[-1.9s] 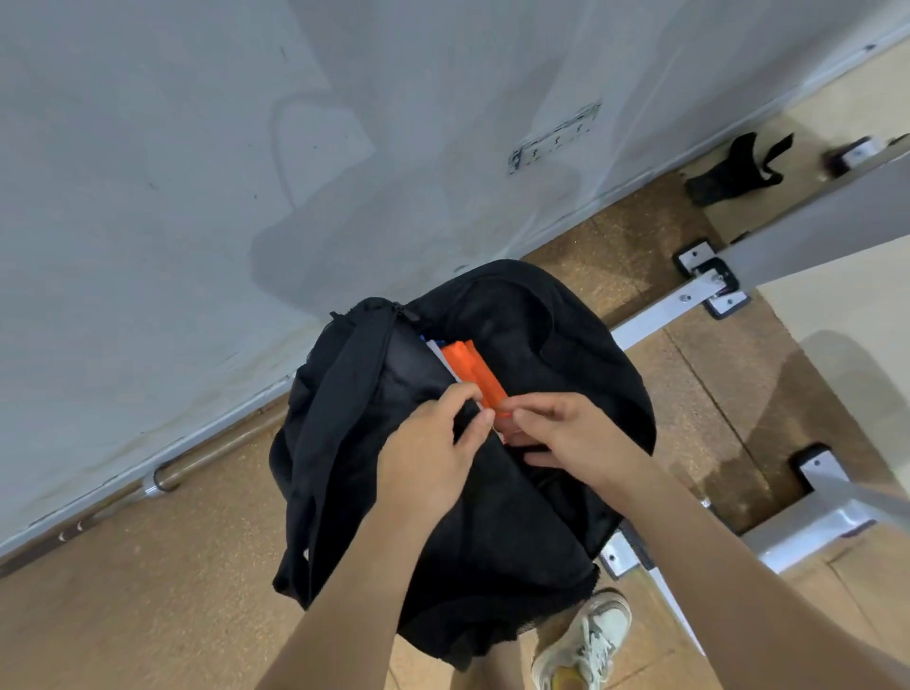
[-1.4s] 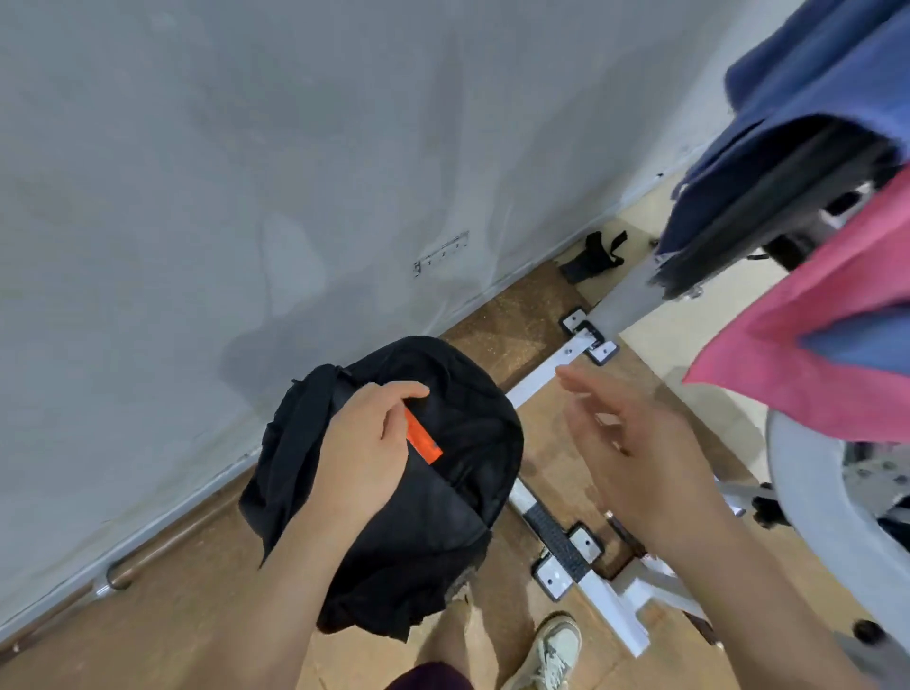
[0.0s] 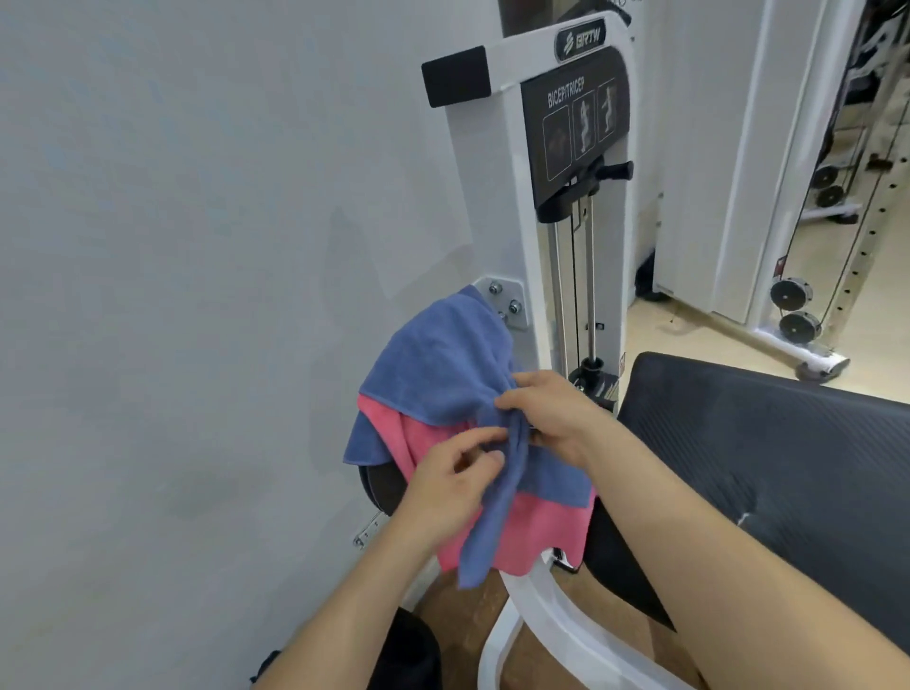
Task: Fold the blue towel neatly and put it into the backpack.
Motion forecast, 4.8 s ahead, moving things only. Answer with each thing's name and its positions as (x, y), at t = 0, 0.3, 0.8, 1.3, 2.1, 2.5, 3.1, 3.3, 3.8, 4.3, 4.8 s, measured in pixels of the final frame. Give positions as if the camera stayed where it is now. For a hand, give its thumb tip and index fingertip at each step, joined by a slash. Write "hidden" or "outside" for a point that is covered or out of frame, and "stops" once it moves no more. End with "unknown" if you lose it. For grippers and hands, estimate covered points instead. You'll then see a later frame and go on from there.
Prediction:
blue towel with printed logo: (448, 377) (478, 354) (437, 259) (677, 454) outside (880, 663) outside outside outside outside outside
left hand: (492, 452)/(514, 437) (417, 370)/(406, 339) (338, 217)/(347, 202) (596, 352)/(569, 404) (712, 537)/(678, 549) (744, 459)/(735, 464) (780, 414)/(772, 424) (764, 442)/(759, 444) (796, 420)/(782, 425) (862, 441)/(897, 432) outside
right hand: (494, 407)/(488, 396) (490, 317)/(474, 316) (495, 241)/(495, 204) outside outside outside outside outside outside outside outside

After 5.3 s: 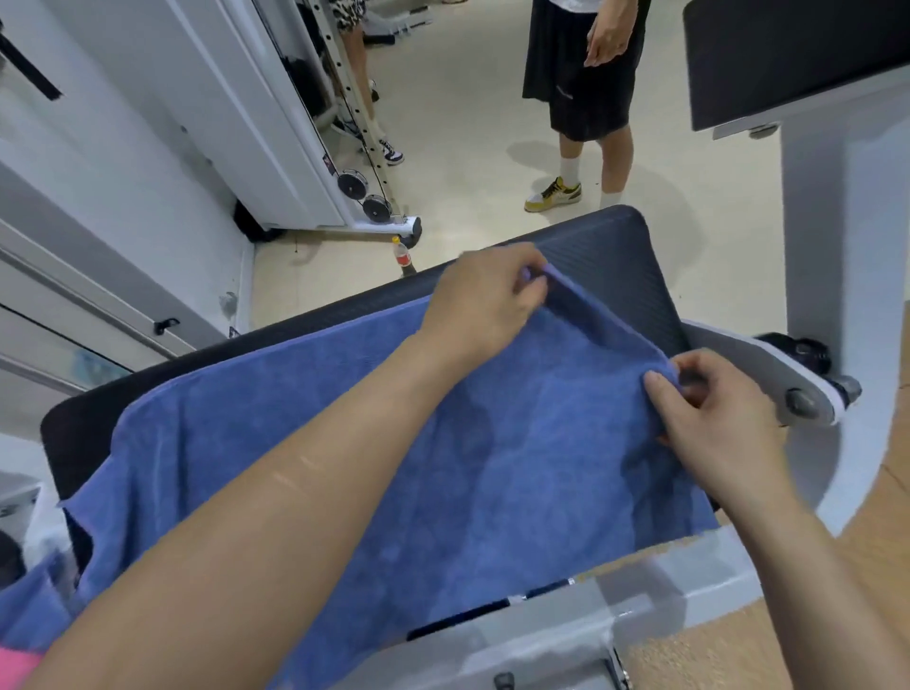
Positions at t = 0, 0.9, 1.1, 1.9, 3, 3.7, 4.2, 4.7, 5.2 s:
blue towel with printed logo: (419, 477) (481, 425) (480, 429) (419, 457) (288, 499) (316, 485) (294, 497) (312, 497) (445, 468)
left hand: (536, 276)/(542, 279) (630, 194)/(616, 208) (634, 192)/(613, 206) (169, 620)/(175, 583) (132, 682)/outside outside outside/(120, 676) (46, 466)/(54, 411) (218, 363)/(185, 298)
right hand: (649, 374)/(656, 386) (698, 429)/(716, 421) (712, 425)/(716, 433) (475, 439)/(470, 399) (50, 392)/(79, 390) (29, 492)/(16, 461) (147, 635)/(161, 668) (133, 666)/(78, 687) (410, 602)/(359, 593)

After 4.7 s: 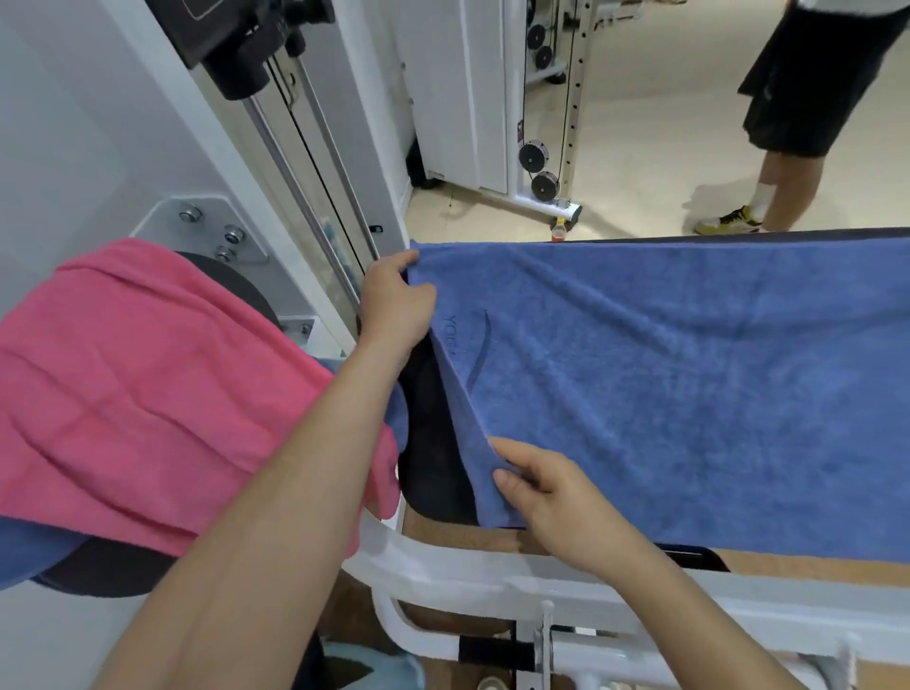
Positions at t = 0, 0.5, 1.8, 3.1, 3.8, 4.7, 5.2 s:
blue towel with printed logo: (668, 391) (846, 406) (893, 392) (882, 402) (888, 414) outside (864, 588)
left hand: (419, 292)/(426, 252) (660, 245)/(671, 178) (893, 234)/outside outside outside (705, 309)/(852, 324) (559, 363)/(580, 347)
right hand: (494, 466)/(461, 463) (779, 507)/(743, 479) outside outside outside unknown

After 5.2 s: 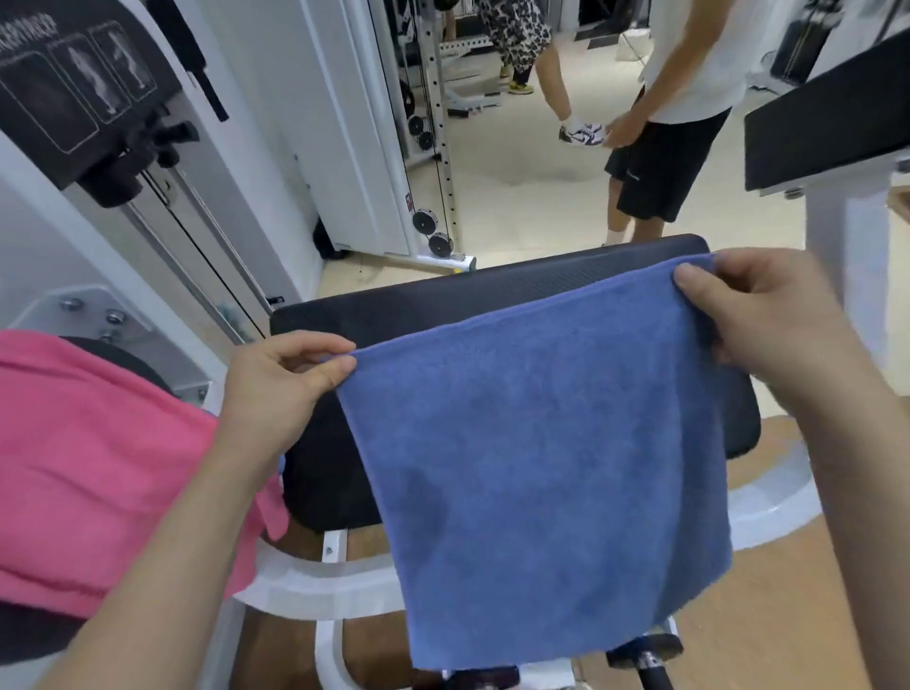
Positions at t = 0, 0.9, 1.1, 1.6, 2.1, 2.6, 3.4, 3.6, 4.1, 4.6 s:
blue towel with printed logo: (547, 462) (493, 383) (492, 382) (487, 370) (487, 376) (489, 379) (489, 374) (495, 400) (488, 348) (481, 338)
left hand: (351, 361)/(352, 345) (371, 288)/(370, 280) (368, 286)/(367, 279) (390, 424)/(389, 413) (404, 494)/(403, 502) (403, 502)/(393, 511) (397, 505)/(405, 488) (397, 533)/(407, 517) (369, 340)/(372, 327) (370, 309)/(371, 302)
right hand: (677, 265)/(665, 295) (565, 246)/(565, 252) (563, 246)/(565, 258) (611, 394)/(615, 378) (618, 456)/(624, 459) (622, 451)/(631, 464) (629, 464)/(617, 447) (636, 490)/(625, 483) (607, 305)/(599, 307) (576, 271)/(577, 279)

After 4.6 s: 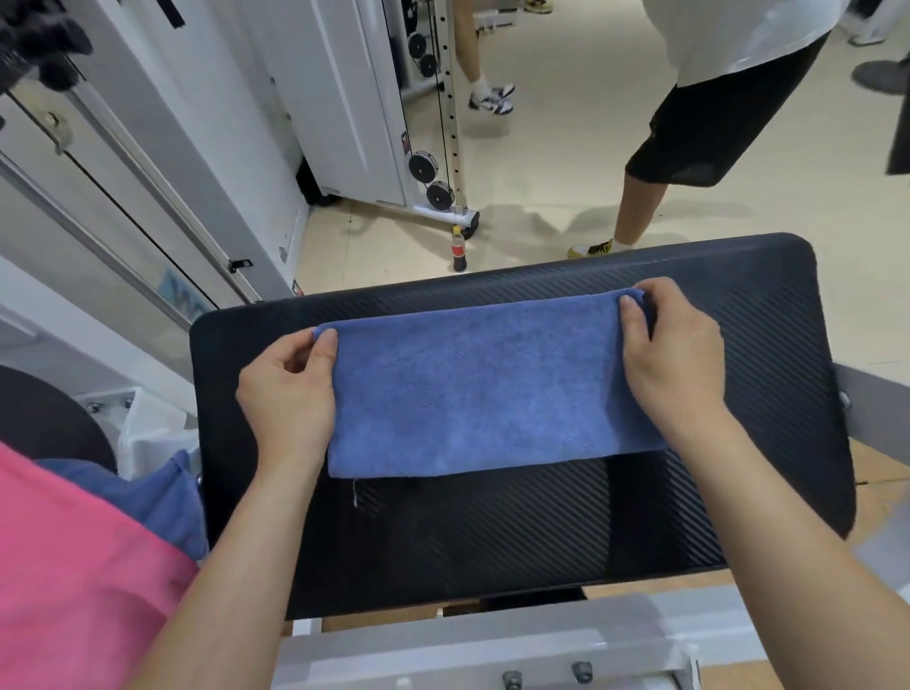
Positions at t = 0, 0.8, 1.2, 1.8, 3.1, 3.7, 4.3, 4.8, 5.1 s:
blue towel with printed logo: (483, 384) (489, 384) (489, 384) (489, 386) (500, 427) (495, 399) (493, 400) (494, 499) (505, 479)
left hand: (326, 332)/(327, 322) (389, 366)/(388, 341) (436, 409)/(416, 345) (355, 457)/(378, 435) (493, 242)/(493, 228) (545, 480)/(557, 427) (534, 559)/(540, 506) (534, 677)/(556, 650) (523, 572)/(565, 573)
right hand: (630, 293)/(628, 301) (636, 310)/(645, 257) (518, 389)/(515, 331) (556, 447)/(558, 382) (611, 539)/(596, 564) (584, 537)/(594, 531) (592, 546)/(578, 540) (532, 549)/(519, 479) (598, 522)/(546, 496)

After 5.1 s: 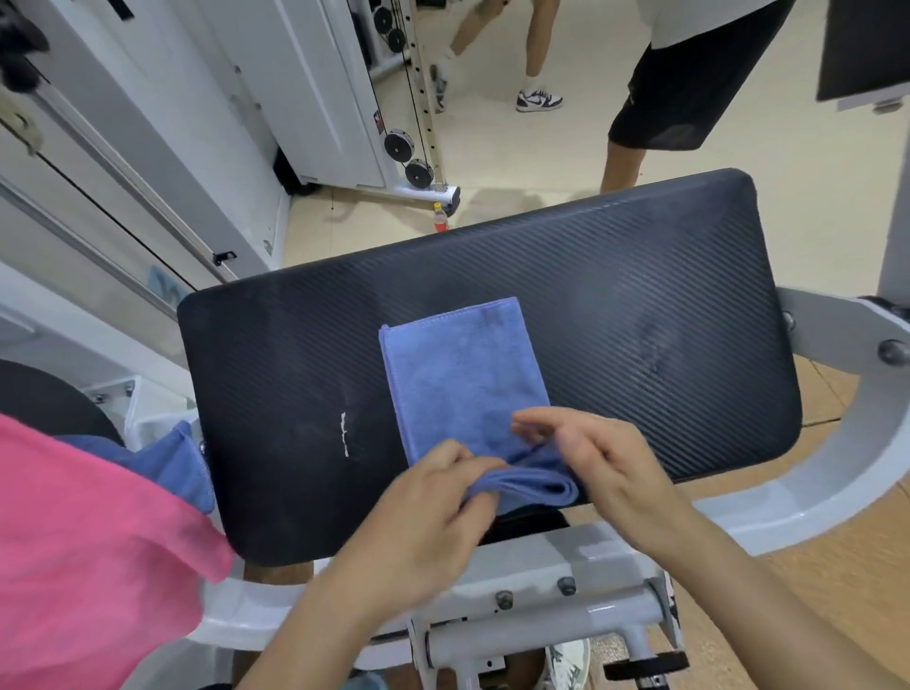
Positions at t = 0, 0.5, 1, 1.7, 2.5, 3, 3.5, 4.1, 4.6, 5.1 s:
blue towel with printed logo: (469, 405) (471, 393) (462, 389) (463, 382) (457, 382) (460, 380) (479, 474) (479, 467) (472, 460) (468, 441)
left hand: (493, 485)/(529, 483) (437, 375)/(446, 342) (418, 330)/(416, 336) (485, 380)/(470, 339) (469, 465)/(455, 395) (433, 445)/(453, 389) (442, 515)/(481, 494) (439, 452)/(446, 454) (481, 512)/(483, 447) (451, 466)/(468, 419)
right hand: (547, 428)/(510, 420) (511, 343)/(507, 353) (500, 318)/(515, 337) (491, 313)/(512, 319) (485, 389)/(489, 324) (514, 434)/(488, 385) (525, 493)/(524, 486) (512, 432)/(525, 418) (504, 419)/(529, 403) (539, 451)/(507, 413)

